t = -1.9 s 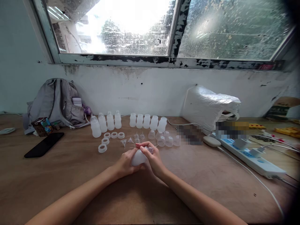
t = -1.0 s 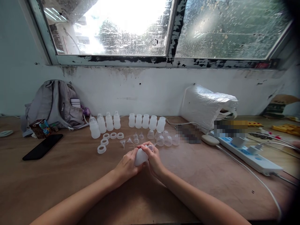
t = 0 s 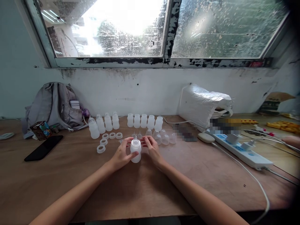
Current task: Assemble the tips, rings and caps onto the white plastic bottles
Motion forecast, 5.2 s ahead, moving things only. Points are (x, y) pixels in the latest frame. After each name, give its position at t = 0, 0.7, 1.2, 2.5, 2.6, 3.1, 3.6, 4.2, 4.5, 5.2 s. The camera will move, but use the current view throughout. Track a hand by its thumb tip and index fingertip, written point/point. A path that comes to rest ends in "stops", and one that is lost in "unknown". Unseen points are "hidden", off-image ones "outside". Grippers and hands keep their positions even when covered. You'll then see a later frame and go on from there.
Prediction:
white baby bottle with teat: (136, 151) (126, 122) (123, 121) stops
clear silicone teat: (121, 142) (121, 142) (121, 142) (121, 142) (121, 142) (125, 141) (127, 138) (127, 139) (125, 150) (125, 150)
clear silicone teat: (128, 140) (128, 140) (128, 140) (127, 134) stops
left hand: (138, 153)/(134, 139) (127, 113)/(126, 112) (124, 114)/(123, 114) (126, 133)/(128, 132) (126, 133)/(128, 133) (128, 140)/(127, 139) (131, 136)/(130, 138) (128, 136)/(128, 137) (117, 140)/(116, 137) (107, 148)/(105, 144)
right hand: (146, 138)/(143, 139) (141, 144)/(139, 146) (138, 149)/(136, 151) stops

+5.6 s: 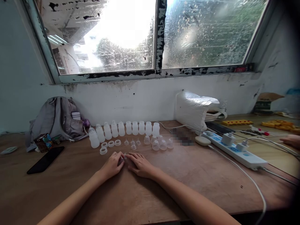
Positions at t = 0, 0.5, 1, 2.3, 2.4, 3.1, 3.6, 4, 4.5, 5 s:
white screw ring: hidden (129, 158) (128, 153) (131, 156) (132, 156) (134, 157) (135, 156) (136, 158) (130, 154) (129, 156)
clear silicone teat: (124, 157) (126, 153) (127, 149) (127, 154) (127, 154) (131, 156) (132, 155) (134, 156) (129, 152) (129, 155)
left hand: (123, 161)/(125, 160) (132, 162)/(134, 156) (126, 150)/(129, 149) (130, 153)/(134, 150) (131, 153)/(134, 150) (132, 157)/(136, 152) (134, 160)/(136, 155) (134, 162)/(137, 157) (129, 153)/(131, 152) (128, 149)/(130, 156)
right hand: (130, 168)/(126, 156) (135, 159)/(132, 156) (136, 153)/(134, 152) (134, 157)/(133, 153) (134, 157)/(134, 151) (136, 157)/(136, 156) (136, 157)/(138, 153) (138, 158)/(138, 154) (133, 154)/(132, 153) (132, 159)/(134, 164)

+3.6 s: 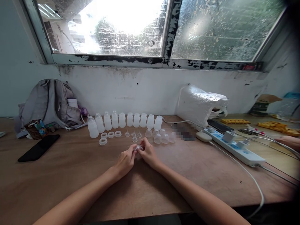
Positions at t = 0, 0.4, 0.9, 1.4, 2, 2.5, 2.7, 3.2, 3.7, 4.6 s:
white baby bottle with teat: (122, 120) (122, 120) (122, 120) (122, 120) (122, 120) (122, 120) (122, 120) (122, 120) (125, 119) (126, 151)
white screw ring: (138, 149) (139, 150) (132, 146) (131, 148) (131, 146) (137, 139) (137, 139) (141, 148) stops
clear silicone teat: (139, 148) (139, 150) (133, 145) (132, 148) (133, 147) (140, 141) (140, 141) (141, 146) stops
clear dome cap: (157, 139) (157, 139) (157, 139) (157, 139) (157, 139) (157, 139) (157, 139) (157, 139) (158, 137) (149, 136)
left hand: (138, 153)/(139, 148) (138, 155)/(140, 150) (132, 145)/(133, 144) (131, 142)/(132, 148) (131, 142)/(133, 147) (133, 119)/(131, 115) (133, 118)/(130, 116) (123, 110)/(121, 108) (125, 112)/(123, 111) (133, 142)/(130, 136)
right hand: (139, 149)/(141, 146) (141, 151)/(141, 147) (137, 146)/(135, 145) (135, 151)/(137, 156) (135, 150)/(135, 150) (142, 142)/(142, 144) (142, 142)/(142, 144) (146, 139)/(146, 142) (157, 134)/(155, 131) (155, 130)/(152, 130)

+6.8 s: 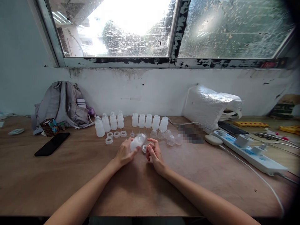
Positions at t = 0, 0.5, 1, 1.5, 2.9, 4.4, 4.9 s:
white baby bottle with teat: (136, 144) (126, 140) (128, 138) (129, 118) stops
white plastic baby bottle: (135, 120) (135, 120) (135, 120) (135, 120) (138, 137) (132, 151) (131, 151)
white screw ring: (145, 149) (145, 149) (145, 149) (145, 149) (150, 140) (143, 144) (143, 144)
clear silicone teat: (145, 147) (145, 147) (145, 147) (145, 147) (153, 141) (147, 143) (147, 143)
clear dome cap: (142, 138) (125, 131) (129, 128) (129, 112) stops
left hand: (139, 147)/(137, 143) (131, 141)/(124, 135) (132, 126)/(129, 124) (131, 110)/(127, 109) (136, 129)/(138, 128) (134, 144)/(139, 147) (134, 144)/(139, 147)

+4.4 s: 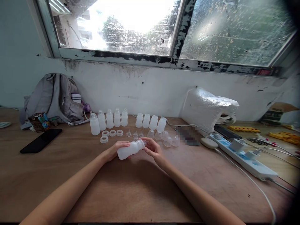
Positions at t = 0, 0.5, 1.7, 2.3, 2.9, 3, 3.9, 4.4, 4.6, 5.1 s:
white plastic baby bottle: (127, 151) (127, 151) (128, 152) (127, 152) (127, 151) (128, 152) (128, 154) (135, 156) (135, 154) (137, 155)
white screw ring: (140, 144) (140, 145) (141, 146) (141, 146) (141, 146) (142, 146) (142, 151) (145, 148) (145, 146) (146, 145)
clear silicone teat: (144, 144) (145, 143) (146, 146) (146, 146) (146, 145) (146, 145) (147, 150) (148, 145) (149, 143) (150, 142)
left hand: (131, 144)/(135, 147) (130, 144)/(136, 147) (131, 145)/(135, 149) (131, 145)/(134, 149) (131, 145)/(134, 150) (131, 145)/(134, 149) (133, 148)/(135, 151) (138, 148)/(141, 149) (134, 142)/(142, 149) (143, 152)/(145, 150)
right hand: (145, 147)/(141, 140) (147, 144)/(144, 142) (148, 144)/(146, 145) (148, 144)/(148, 145) (149, 143)/(148, 145) (148, 143)/(147, 145) (146, 146)/(151, 151) (149, 146)/(144, 138) (150, 147)/(147, 132) (149, 145)/(144, 139)

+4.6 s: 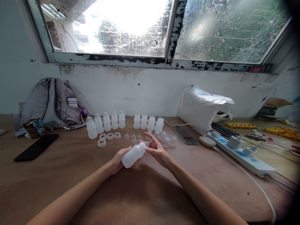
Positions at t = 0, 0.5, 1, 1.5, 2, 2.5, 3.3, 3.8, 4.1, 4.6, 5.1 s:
white plastic baby bottle: (132, 157) (134, 157) (130, 149) (132, 151) (132, 151) (132, 151) (132, 155) (132, 157) (135, 160) (137, 162) (131, 147)
white screw ring: (142, 148) (143, 147) (137, 144) (139, 148) (139, 148) (139, 147) (141, 153) (142, 155) (147, 157) (148, 158) (138, 142)
clear silicone teat: (146, 145) (146, 144) (142, 141) (143, 146) (144, 146) (143, 145) (146, 152) (146, 154) (151, 156) (152, 157) (141, 139)
clear dome cap: (165, 142) (165, 142) (163, 144) (161, 145) (158, 144) stops
clear dome cap: (173, 142) (173, 142) (173, 142) (172, 142) (171, 142) (154, 137) (147, 152) (146, 154) (151, 157) (152, 157) (141, 139)
left hand: (131, 144)/(140, 151) (139, 154)/(142, 152) (134, 152)/(133, 142) (134, 156)/(134, 144) (134, 157)/(134, 144) (134, 156)/(133, 143) (134, 162)/(137, 148) (136, 163)/(138, 150) (139, 168)/(140, 151) (140, 171)/(142, 152) (132, 152)/(130, 138)
right hand: (147, 148)/(144, 133) (146, 147)/(141, 141) (156, 134)/(156, 133) (162, 139)/(166, 140) (173, 137)/(175, 135) (159, 134)/(158, 132) (148, 142)/(153, 152) (148, 146)/(146, 151) (154, 149)/(149, 154) (154, 151)/(149, 155) (150, 141)/(146, 140)

